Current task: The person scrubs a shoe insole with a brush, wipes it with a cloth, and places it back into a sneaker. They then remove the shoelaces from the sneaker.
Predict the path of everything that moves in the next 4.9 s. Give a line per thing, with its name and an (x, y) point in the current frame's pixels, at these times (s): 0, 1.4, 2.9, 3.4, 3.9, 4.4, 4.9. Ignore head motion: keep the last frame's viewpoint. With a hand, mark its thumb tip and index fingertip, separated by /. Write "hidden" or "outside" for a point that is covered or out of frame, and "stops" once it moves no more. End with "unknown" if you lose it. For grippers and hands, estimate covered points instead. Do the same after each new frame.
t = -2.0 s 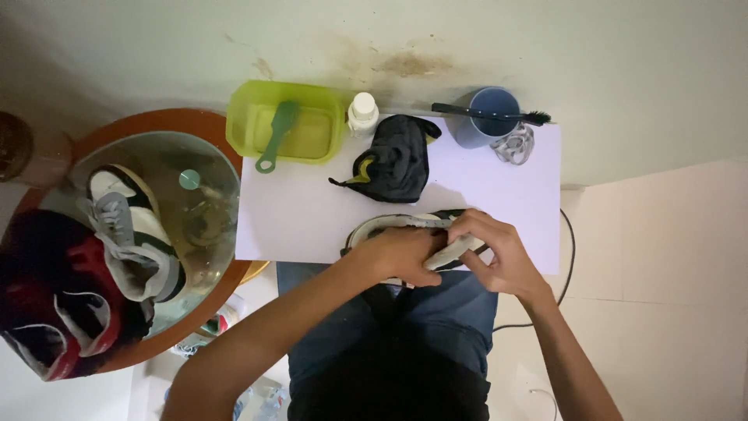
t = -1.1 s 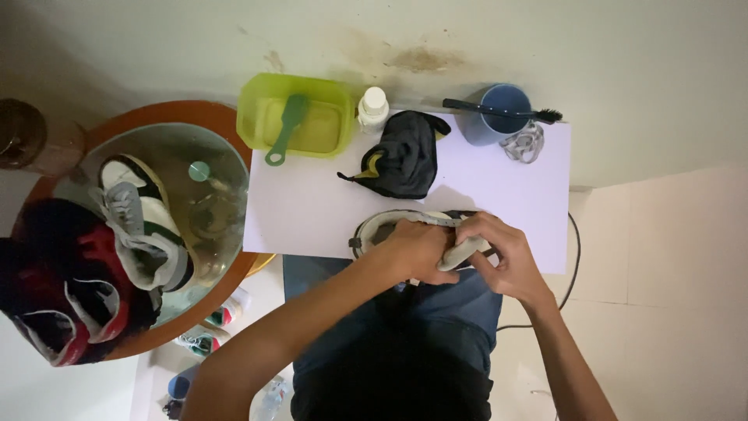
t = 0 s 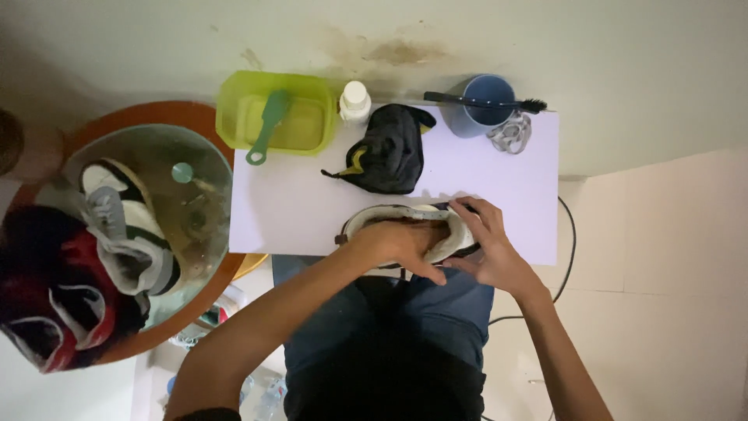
left hand: (455, 283)/(448, 243) (433, 231)/(459, 231) (430, 247)/(429, 255) (371, 258)/(360, 271) (362, 227)/(373, 196) (358, 242)/(359, 200) (382, 241)/(366, 188)
right hand: (441, 268)/(450, 202) (443, 277)/(457, 207) (432, 278)/(455, 205) (432, 275)/(454, 206) (441, 264)/(472, 214) (449, 256)/(478, 211) (453, 247)/(480, 205)

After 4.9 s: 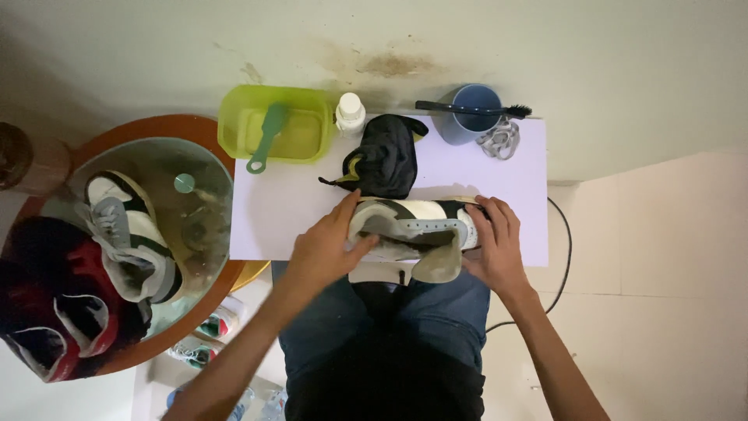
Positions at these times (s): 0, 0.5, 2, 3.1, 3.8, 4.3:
white, black and grey sneaker: (414, 229) (414, 224) (421, 223) (443, 222) stops
black and yellow cloth: (385, 157) (385, 157) (385, 157) (388, 155) (397, 150) (402, 150)
left hand: (374, 240)/(357, 190) (351, 223)/(349, 201) (341, 198)/(362, 170) (360, 181)/(362, 148) (382, 157)/(380, 172) (389, 155)/(387, 170)
right hand: (443, 245)/(466, 204) (433, 256)/(462, 200) (440, 257)/(467, 201) (472, 261)/(483, 201) (470, 257)/(473, 196) (470, 254)/(469, 203)

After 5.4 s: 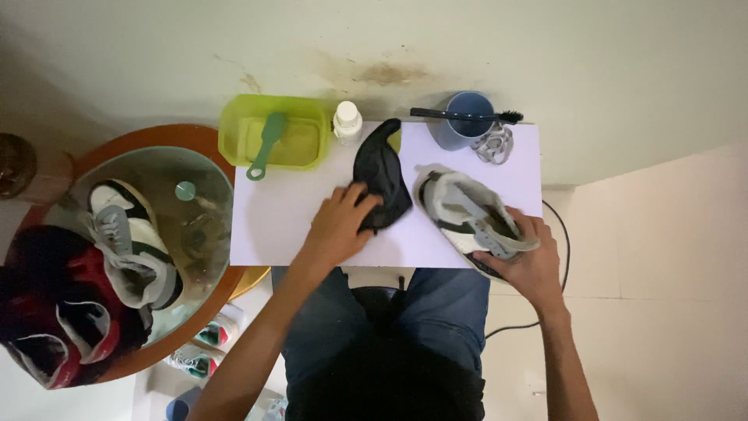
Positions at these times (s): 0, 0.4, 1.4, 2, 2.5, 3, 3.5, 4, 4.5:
white, black and grey sneaker: (470, 219) (481, 220) (491, 215) stops
black and yellow cloth: (381, 178) (394, 209) (413, 160) (401, 159) stops
grey shoelace: (493, 144) (493, 144) (501, 141) (438, 188) (406, 192) (374, 215) (357, 214) (398, 221) (412, 215)
left hand: (369, 229)/(380, 201) (401, 262)/(407, 211) (397, 186)/(404, 189) (433, 220)/(421, 160) (297, 202)/(299, 194) (346, 225)/(346, 202) (350, 217)/(348, 210) (299, 215)/(299, 212) (346, 220)/(351, 205)
right hand: (473, 257)/(508, 209) (473, 241)/(505, 211) (509, 155)/(496, 142) (460, 186)/(456, 172) (445, 197)/(430, 178) (429, 227)/(404, 210) (371, 216)/(368, 214) (462, 200)/(458, 197) (377, 218)/(367, 222)

